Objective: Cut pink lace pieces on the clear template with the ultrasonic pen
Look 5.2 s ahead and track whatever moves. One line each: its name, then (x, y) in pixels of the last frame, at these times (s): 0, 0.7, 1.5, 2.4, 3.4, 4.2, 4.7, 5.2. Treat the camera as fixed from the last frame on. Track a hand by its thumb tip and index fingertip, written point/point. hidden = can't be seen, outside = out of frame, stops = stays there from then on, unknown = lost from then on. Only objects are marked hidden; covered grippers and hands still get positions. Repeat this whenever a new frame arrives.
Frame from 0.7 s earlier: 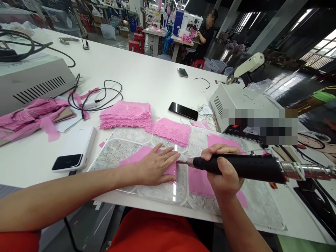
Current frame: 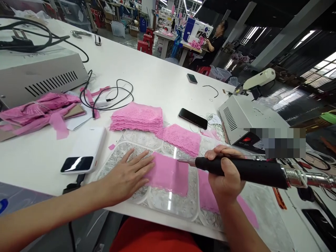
black ultrasonic cutting pen: (250, 171) (239, 165) (217, 159) (196, 158) (188, 162) (172, 169) (171, 167) (319, 189)
left hand: (147, 178)/(156, 165) (144, 185)/(152, 169) (132, 200)/(143, 180) (127, 206)/(137, 185) (126, 210)/(134, 187) (123, 209)/(133, 189) (120, 206)/(132, 189) (159, 204)/(179, 199)
right hand: (222, 159)/(224, 154) (213, 155)/(215, 151) (196, 149)/(199, 146) (178, 151)/(179, 147) (171, 155)/(171, 150) (154, 163)/(155, 157) (148, 163)/(152, 161) (275, 173)/(272, 165)

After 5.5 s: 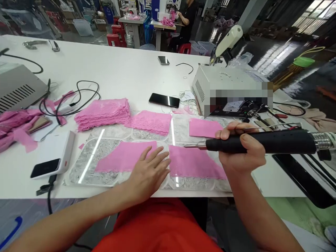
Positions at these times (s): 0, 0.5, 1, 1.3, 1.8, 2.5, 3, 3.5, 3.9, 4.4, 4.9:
black ultrasonic cutting pen: (265, 143) (258, 134) (232, 134) (224, 133) (224, 132) (223, 132) (223, 130) (293, 148) (287, 150) (283, 148) outside
left hand: (165, 168)/(170, 163) (172, 170)/(175, 161) (173, 173)/(176, 163) (173, 174)/(177, 163) (174, 173)/(179, 161) (173, 173)/(179, 160) (173, 172)/(178, 161) (172, 168)/(178, 159) (173, 169)/(178, 159) (173, 169)/(179, 159) (178, 174)/(186, 166)
right hand: (240, 137)/(238, 130) (231, 131)/(229, 125) (213, 133)/(211, 126) (207, 132)/(205, 125) (208, 133)/(206, 124) (206, 133)/(204, 125) (206, 129)/(206, 126) (270, 143)/(266, 136) (264, 145)/(262, 138) (258, 142)/(257, 139) (315, 175)/(307, 166)

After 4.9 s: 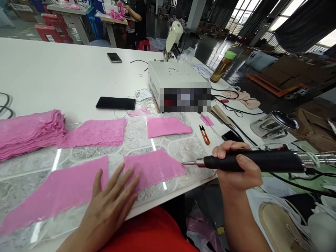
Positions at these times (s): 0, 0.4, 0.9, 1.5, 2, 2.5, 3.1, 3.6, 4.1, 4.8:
black ultrasonic cutting pen: (258, 161) (261, 164) (257, 165) (243, 162) (237, 159) (229, 154) (223, 152) (200, 151) (198, 149) (183, 150)
left hand: (134, 191)/(142, 178) (149, 196)/(159, 185) (138, 196)/(146, 182) (127, 201)/(134, 184) (124, 202)/(131, 185) (125, 202)/(132, 186) (126, 204)/(132, 185) (127, 207)/(131, 186) (130, 208)/(131, 187) (129, 213)/(131, 189)
right hand: (239, 157)/(234, 150) (239, 160)/(234, 152) (238, 161)/(233, 155) (226, 157)/(222, 149) (218, 156)/(215, 150) (212, 153)/(210, 144) (205, 150)/(204, 144) (184, 148)/(183, 141) (183, 147)/(182, 142) (168, 149)/(167, 143)

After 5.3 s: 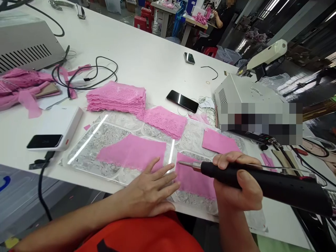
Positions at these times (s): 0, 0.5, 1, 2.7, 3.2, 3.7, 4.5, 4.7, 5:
black ultrasonic cutting pen: (265, 185) (259, 182) (270, 189) hidden (244, 210) stops
lined pink lace piece: (197, 179) (197, 179) (197, 179) (193, 167) (194, 166) (154, 159) (136, 157) stops
left hand: (177, 207)/(180, 185) (177, 207)/(180, 186) (176, 208)/(181, 186) (231, 204)/(224, 200) (229, 196)/(228, 196) (136, 145)/(134, 150) (95, 156)/(99, 158) (91, 160)/(97, 156) (93, 159)/(100, 160)
right hand: (237, 172)/(238, 164) (233, 170)/(234, 162) (240, 178)/(239, 168) unknown

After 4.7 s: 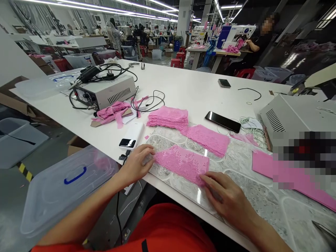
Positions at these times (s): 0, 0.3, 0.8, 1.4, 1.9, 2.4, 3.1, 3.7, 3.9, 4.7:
lined pink lace piece: (181, 163) (182, 163) (181, 110) hidden hidden hidden hidden hidden hidden hidden
lined pink lace piece: (182, 162) (183, 162) (180, 108) (167, 112) stops
sheer pink lace piece: hidden hidden hidden (205, 137) (204, 134) (204, 134) (177, 155) stops
left hand: (154, 158)/(156, 156) (154, 157)/(157, 160) (156, 98)/(155, 102) (154, 113)/(154, 116) (188, 132)/(185, 133) (190, 135)/(191, 130) (161, 148)/(160, 151) (184, 137)/(186, 132) (185, 137)/(185, 133) (185, 133)/(183, 132)
right hand: (207, 185)/(199, 177) (205, 180)/(198, 179) (202, 98)/(201, 103) (192, 120)/(188, 120) (213, 144)/(212, 145) (216, 143)/(214, 146) (201, 159)/(198, 163) (201, 143)/(199, 142) (201, 143)/(199, 142) (203, 140)/(201, 140)

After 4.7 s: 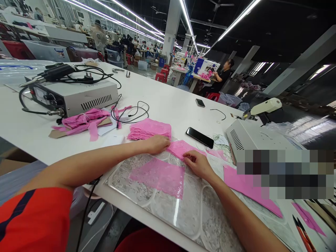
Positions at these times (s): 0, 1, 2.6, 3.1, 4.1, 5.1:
sheer pink lace piece: (182, 148) (182, 148) (183, 146) (185, 153) (224, 211) (221, 210)
right hand: (186, 157)/(183, 157) (183, 154)/(180, 152) (172, 148)/(169, 151) (184, 140)/(181, 143) (261, 239)/(264, 248) (254, 193)/(250, 187)

